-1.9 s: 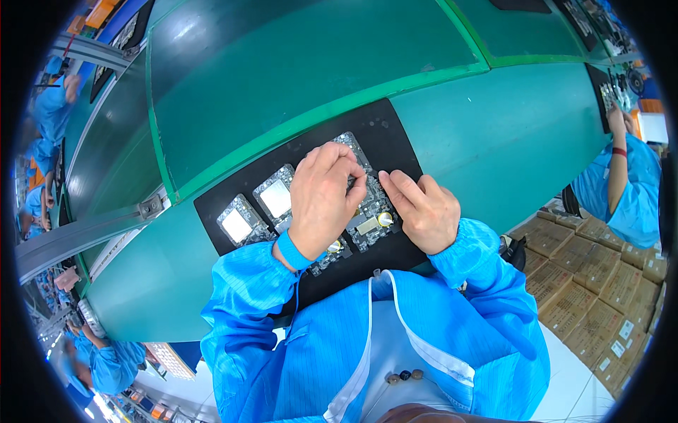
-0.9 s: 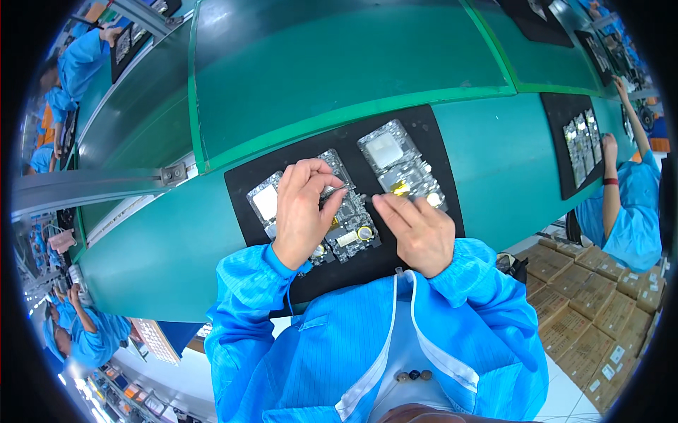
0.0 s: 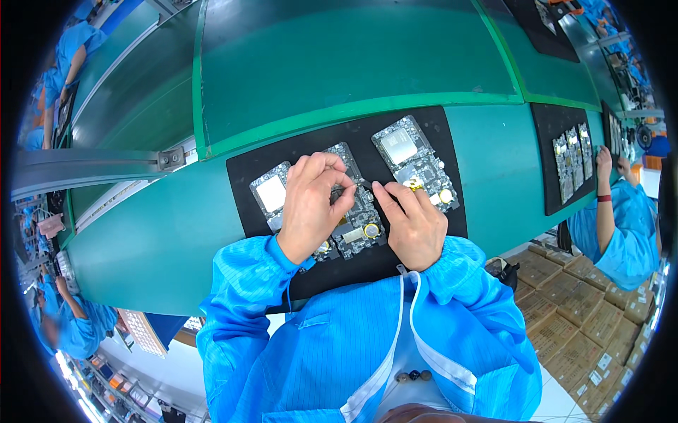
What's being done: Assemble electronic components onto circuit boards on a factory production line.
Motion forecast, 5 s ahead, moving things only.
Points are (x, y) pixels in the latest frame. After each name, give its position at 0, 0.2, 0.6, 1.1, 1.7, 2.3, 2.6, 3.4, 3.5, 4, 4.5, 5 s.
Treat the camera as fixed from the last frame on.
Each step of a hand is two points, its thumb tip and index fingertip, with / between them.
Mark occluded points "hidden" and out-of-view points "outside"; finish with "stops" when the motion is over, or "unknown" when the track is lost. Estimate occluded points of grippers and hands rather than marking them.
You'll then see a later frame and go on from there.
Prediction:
circuit board with silver shield: (352, 203) (352, 203) (352, 203) (352, 203) (346, 192) (367, 181) stops
left hand: (349, 192)/(344, 187) (348, 192)/(344, 187) (348, 192)/(345, 187) (345, 192)/(343, 187) (295, 202)/(291, 194) (303, 206)/(298, 201) stops
right hand: (397, 212)/(376, 184) (396, 210)/(376, 183) (394, 213)/(373, 188) (391, 217)/(371, 188) (357, 236)/(322, 214) (356, 221)/(326, 196) (357, 221)/(326, 198) (356, 221)/(326, 196) (355, 221)/(326, 198) (346, 230)/(328, 201) (354, 224)/(324, 199) (355, 225)/(324, 200)

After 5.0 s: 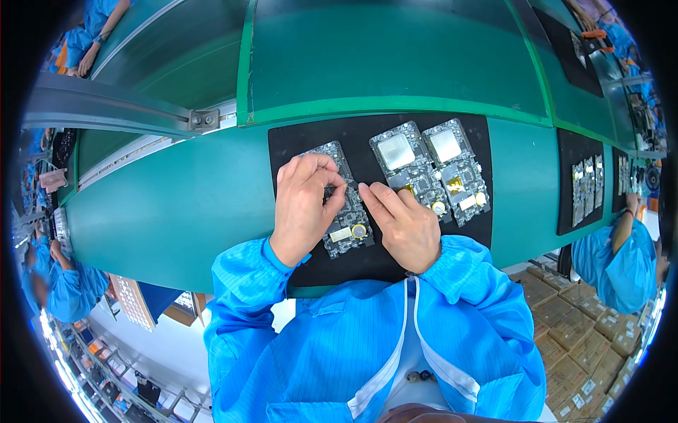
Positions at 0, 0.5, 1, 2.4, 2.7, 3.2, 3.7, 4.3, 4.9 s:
black foam tray: (381, 196) (381, 196) (381, 195) (361, 8) (373, 4) (410, 1) stops
black foam tray: (582, 182) (582, 182) (582, 182) (582, 182) (582, 182) (579, 188) (542, 183) (389, 158) (391, 186)
circuit board with silver shield: (457, 171) (457, 171) (451, 172) outside outside outside stops
circuit board with silver shield: (409, 174) (409, 174) (403, 179) outside outside outside stops
circuit board with silver shield: (340, 200) (340, 200) (329, 199) outside outside outside stops
circuit board with silver shield: (577, 192) (577, 192) (577, 192) (577, 192) (577, 192) (577, 199) (541, 232) (437, 206) (450, 170)
circuit board with silver shield: (589, 186) (589, 186) (589, 186) (589, 186) (589, 186) (592, 191) (559, 181) (398, 141) (394, 181)
circuit board with silver shield: (599, 181) (599, 181) (599, 181) (599, 181) (599, 181) (603, 185) (574, 133) (361, 66) (321, 190)
black tweezers: hidden hidden hidden (575, 237) (581, 236) (581, 234) (570, 230) (495, 139) (495, 128)
left hand: (337, 191)/(336, 184) (336, 192)/(335, 185) (279, 224)/(269, 207) outside/(272, 4) outside (354, 56)/(352, 45) (402, 142)/(402, 130) (283, 177)/(298, 162) (365, 273)/(375, 272)
right hand: (387, 216)/(363, 186) (385, 219)/(366, 188) (485, 210)/(496, 197) (571, 226)/(568, 227) (581, 223)/(574, 227) (577, 226)/(579, 223) (561, 232)/(563, 210) (496, 144)/(462, 125) (477, 138)/(480, 114)

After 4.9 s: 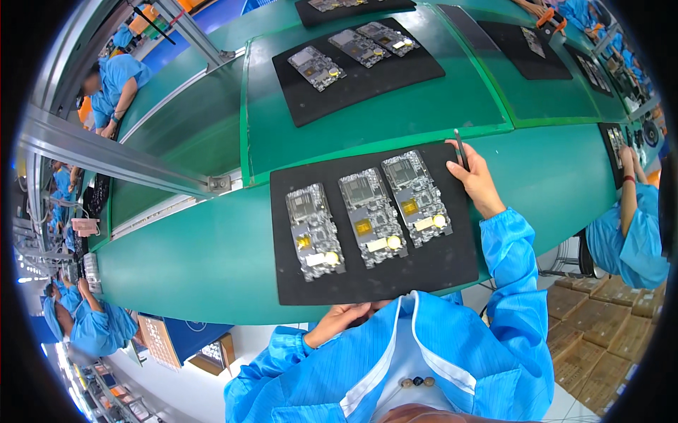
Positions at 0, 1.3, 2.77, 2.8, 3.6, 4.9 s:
black tweezers: (461, 151) (435, 192) (446, 197) (446, 197) hidden hidden
left hand: (359, 299)/(371, 299) (414, 197)/(412, 190) (412, 193)/(410, 188) (412, 193)/(410, 188) (411, 194)/(412, 189) (369, 198)/(367, 189)
right hand: (445, 165)/(446, 143) (427, 193)/(431, 189) (446, 210)/(435, 184) (446, 211)/(434, 185) (437, 221)/(432, 191) (435, 225)/(424, 197)

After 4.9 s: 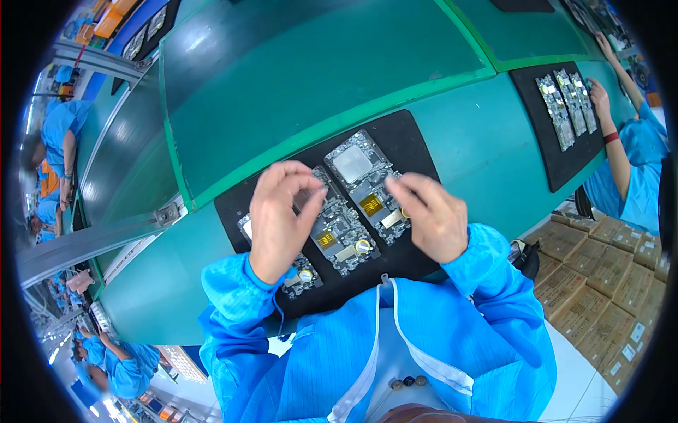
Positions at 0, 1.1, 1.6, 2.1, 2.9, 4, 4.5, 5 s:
circuit board with silver shield: (336, 224) (336, 224) (336, 224) (336, 224) (325, 217) (344, 205) stops
left hand: (320, 196)/(314, 187) (337, 213)/(332, 208) unknown
right hand: (407, 210)/(387, 182) (385, 223)/(358, 200) (381, 223)/(358, 199) (382, 228)/(358, 201) (349, 261)/(312, 246) (337, 246)/(304, 229) (333, 254)/(309, 231) (426, 181)/(435, 159)

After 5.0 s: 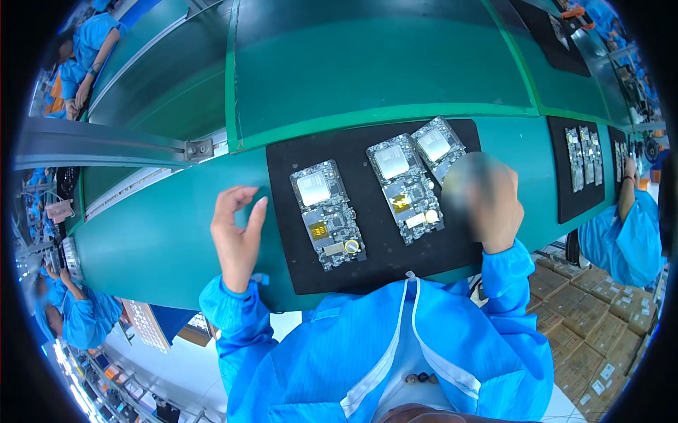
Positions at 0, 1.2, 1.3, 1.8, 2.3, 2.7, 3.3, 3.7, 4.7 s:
black foam tray: (376, 204) (375, 76) (377, 54) (406, 31) stops
black foam tray: (577, 167) (577, 167) (577, 167) (577, 167) (577, 170) (553, 205) (501, 207) (371, 211) (367, 198)
circuit board with silver shield: (445, 157) (429, 65) (424, 42) (453, 15) stops
circuit board with silver shield: (405, 188) (384, 58) (383, 35) (416, 11) stops
circuit board with silver shield: (327, 215) (326, 62) (330, 38) (367, 14) stops
circuit board with silver shield: (575, 160) (575, 160) (575, 160) (575, 160) (570, 165) (538, 216) (491, 275) (422, 236) (411, 205)
circuit board with silver shield: (587, 157) (587, 157) (587, 157) (587, 157) (584, 163) (558, 191) (489, 229) (362, 234) (383, 200)
circuit board with silver shield: (597, 158) (597, 158) (597, 158) (597, 158) (597, 168) (577, 179) (495, 173) (304, 220) (313, 206)
black tweezers: hidden (526, 157) (548, 170) (568, 216) (571, 223) (555, 257) (548, 237) (432, 135) (580, 355)
left hand: (264, 202)/(257, 195) (278, 67)/(282, 63) (286, 43)/(291, 42) (480, 104)/(479, 94) (529, 127)/(513, 114) (522, 170)/(514, 150) (442, 247)/(442, 238) (349, 280)/(349, 291) (348, 281)/(325, 227)
right hand: (472, 185)/(483, 168) (518, 154)/(513, 144) (538, 166)/(537, 158) (574, 207)/(571, 210) (566, 218)/(570, 210) (550, 260)/(560, 241) (536, 250)/(546, 217) (436, 149)/(420, 121) (644, 278)/(641, 287)

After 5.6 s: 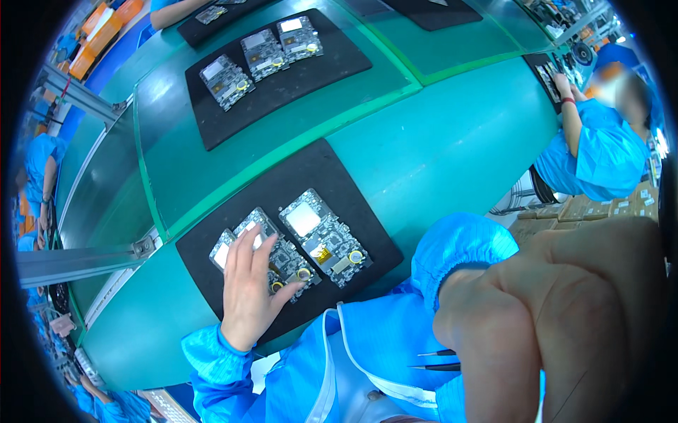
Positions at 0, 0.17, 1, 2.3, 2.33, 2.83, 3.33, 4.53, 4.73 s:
circuit board with silver shield: (324, 237) (324, 237) (324, 237) (324, 237) (324, 237) (324, 237) (324, 237) (324, 237) (316, 222)
black tweezers: (440, 361) (436, 354) hidden (338, 198) (340, 199) (365, 208) (367, 207) hidden hidden
left hand: (297, 284)/(275, 234) (313, 270)/(300, 224) (305, 263)/(293, 237) (319, 217)/(314, 212) (319, 217)/(314, 212) (319, 217)/(315, 212) (317, 218)/(314, 214) (292, 279)/(283, 265) (271, 284)/(261, 274)
right hand: (497, 183)/(476, 189) (471, 175)/(452, 181) (418, 173)/(420, 179) (338, 207)/(335, 197) (341, 207)/(336, 196) (368, 221)/(336, 202) (370, 220)/(339, 200) (343, 262)/(313, 248) (330, 260)/(300, 245)

